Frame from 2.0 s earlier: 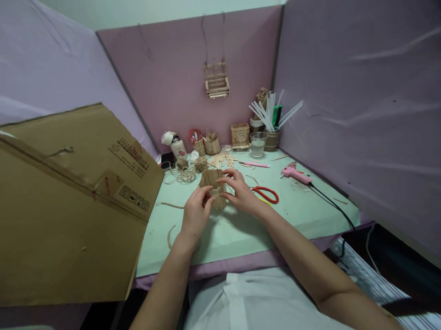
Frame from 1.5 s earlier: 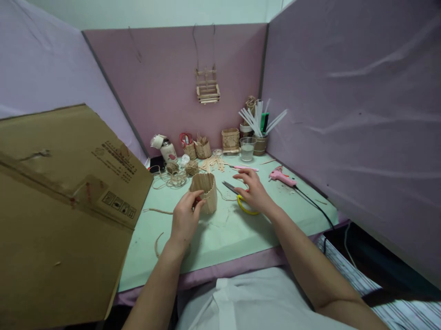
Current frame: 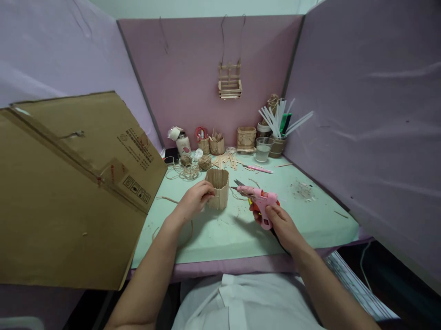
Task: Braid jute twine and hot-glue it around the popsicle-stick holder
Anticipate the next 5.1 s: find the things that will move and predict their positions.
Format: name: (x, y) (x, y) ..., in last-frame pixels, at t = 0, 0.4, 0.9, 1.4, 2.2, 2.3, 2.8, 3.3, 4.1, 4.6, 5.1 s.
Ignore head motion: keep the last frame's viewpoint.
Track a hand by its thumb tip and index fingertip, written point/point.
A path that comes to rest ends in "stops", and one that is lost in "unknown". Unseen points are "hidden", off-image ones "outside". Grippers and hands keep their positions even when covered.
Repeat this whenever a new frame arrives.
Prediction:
popsicle-stick holder: (218, 188) (223, 194) stops
pink hot glue gun: (263, 202) (261, 202) (258, 202) (257, 202) (256, 203) (256, 203) (256, 203) (256, 203) (264, 203) (283, 193) (288, 198)
braided jute twine: (191, 227) (195, 219) (197, 219) (197, 220) (196, 220) (196, 220) (196, 220) (196, 220) (196, 223) (159, 251) (159, 250)
left hand: (210, 194)/(214, 198) (212, 191)/(213, 192) (215, 190)/(215, 191) (215, 190)/(215, 191) (215, 191)/(215, 191) (215, 191)/(215, 191) (215, 190)/(215, 190) (215, 190)/(215, 191) (214, 192)/(215, 193) (217, 204)/(221, 206) (222, 203)/(223, 205)
right hand: (264, 204)/(254, 206) (263, 209)/(250, 209) (258, 208)/(248, 209) (257, 209)/(247, 212) (256, 210)/(247, 210) (255, 210)/(246, 211) (255, 210)/(247, 214) (255, 211)/(248, 217) (264, 212)/(255, 210) (281, 197)/(288, 193) (238, 206)/(228, 187)

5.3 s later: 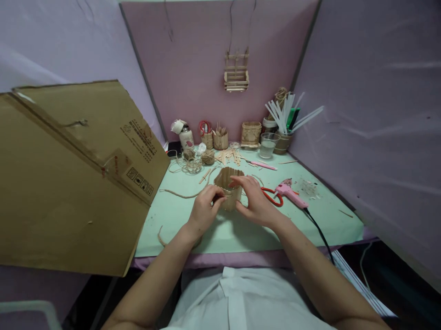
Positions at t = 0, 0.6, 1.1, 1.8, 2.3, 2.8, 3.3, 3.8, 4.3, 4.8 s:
popsicle-stick holder: (229, 189) (229, 188) (229, 188) (229, 188) (229, 189) (231, 185) (239, 199) (242, 201) (240, 197) (240, 195)
braided jute twine: (162, 241) (162, 241) (162, 241) (162, 240) (202, 240) (211, 235) (226, 251) (231, 250) (237, 244) (237, 243)
left hand: (225, 196)/(224, 198) (224, 196)/(223, 196) (224, 196)/(224, 193) (224, 196)/(224, 192) (219, 205)/(218, 165) (228, 188)/(220, 165) (219, 184)/(221, 189) (230, 193)/(231, 199) (239, 202)/(242, 207) (240, 202)/(242, 208)
right hand: (239, 200)/(229, 179) (234, 198)/(230, 177) (233, 196)/(230, 178) (230, 196)/(229, 178) (234, 202)/(249, 167) (231, 189)/(250, 159) (240, 201)/(241, 165) (241, 194)/(233, 175) (245, 206)/(243, 201) (241, 207)/(238, 206)

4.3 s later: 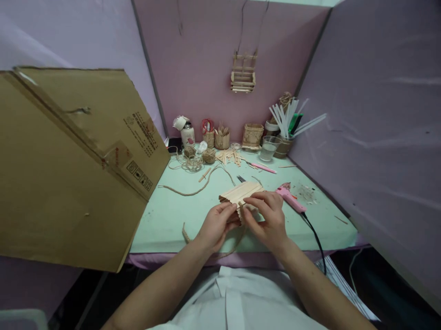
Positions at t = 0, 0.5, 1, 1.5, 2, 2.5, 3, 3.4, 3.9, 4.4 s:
left hand: (242, 203)/(243, 207) (242, 202)/(243, 209) (242, 202)/(242, 209) (240, 199)/(241, 207) (238, 194)/(242, 202) (241, 196)/(242, 197) (238, 192)/(233, 196) (233, 187)/(230, 190) (232, 192)/(230, 190) (231, 191)/(230, 191)
right hand: (246, 207)/(244, 202) (242, 207)/(240, 206) (245, 207)/(241, 204) (243, 209)/(240, 202) (244, 208)/(243, 193) (240, 213)/(236, 200) (242, 224)/(242, 211) (240, 217)/(234, 202) (235, 218)/(230, 204) (235, 219)/(231, 205)

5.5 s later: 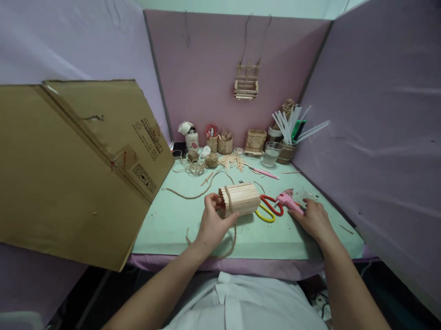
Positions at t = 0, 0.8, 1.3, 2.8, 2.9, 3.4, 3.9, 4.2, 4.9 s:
pink hot glue gun: (290, 203) (295, 190) (273, 199) (258, 196) (258, 196) (258, 196) (259, 198) (260, 199) (262, 203)
braided jute twine: (233, 246) (232, 245) (234, 222) (210, 223) stops
left hand: (238, 213)/(220, 197) (225, 201)/(222, 202) (238, 219)/(227, 208) (222, 189)/(218, 179) stops
right hand: (290, 208)/(301, 201) (297, 193)/(283, 198) (274, 201)/(263, 209) (257, 198)/(253, 212) (257, 198)/(252, 212) (257, 198)/(253, 213) (258, 200)/(255, 216) (257, 201)/(256, 218) (260, 205)/(259, 223)

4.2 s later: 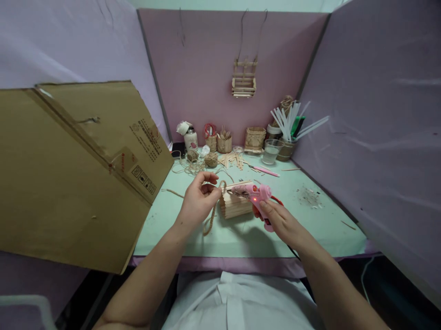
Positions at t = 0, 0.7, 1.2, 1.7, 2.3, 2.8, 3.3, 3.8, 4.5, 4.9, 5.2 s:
pink hot glue gun: (259, 198) (261, 202) (264, 205) (296, 206) (303, 217) stops
braided jute twine: (210, 225) (210, 225) (211, 225) (214, 230) (231, 214) (236, 221) (225, 243) (231, 241) (233, 242) (235, 246) (234, 246)
left hand: (222, 189)/(217, 181) (222, 189)/(217, 181) (222, 189)/(218, 181) (224, 197)/(220, 188) (235, 216)/(236, 213) (234, 221)/(235, 219) (220, 192)/(223, 190) stops
right hand: (257, 200)/(257, 217) (260, 204)/(260, 222) (262, 207)/(263, 224) (293, 208)/(285, 222) (279, 206)/(280, 202) (232, 206)/(241, 193) (237, 203)/(230, 189) (235, 201)/(229, 190) (235, 203)/(229, 190) (239, 208)/(232, 196) (237, 208)/(231, 198)

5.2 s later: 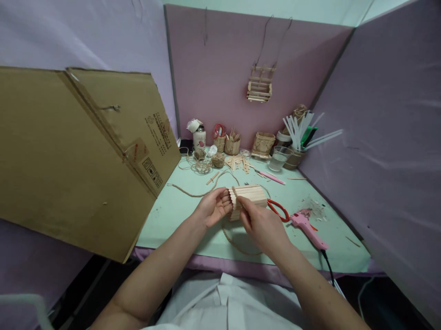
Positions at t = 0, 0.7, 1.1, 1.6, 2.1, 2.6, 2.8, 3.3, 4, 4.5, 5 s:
braided jute twine: (238, 248) (243, 261) (249, 259) (250, 252) (225, 247) (222, 239) (221, 232) (217, 225) (218, 227) (222, 234) (221, 237)
left hand: (227, 190)/(231, 188) (258, 183)/(256, 189) (250, 218)/(251, 194) (245, 215)/(238, 216) (231, 203)/(232, 203) (230, 196)/(234, 189) (232, 188)/(232, 187) (229, 182)/(228, 178) (230, 186)/(230, 181) (238, 189)/(237, 185) (240, 191)/(239, 189)
right hand: (243, 210)/(238, 200) (248, 209)/(258, 189) (261, 208)/(261, 188) (257, 202)/(254, 201) (250, 199)/(248, 200) (250, 199)/(248, 199) (250, 191)/(248, 191) (245, 180)/(241, 180) (242, 184)/(242, 186) (249, 190)/(245, 180) (249, 190)/(248, 190)

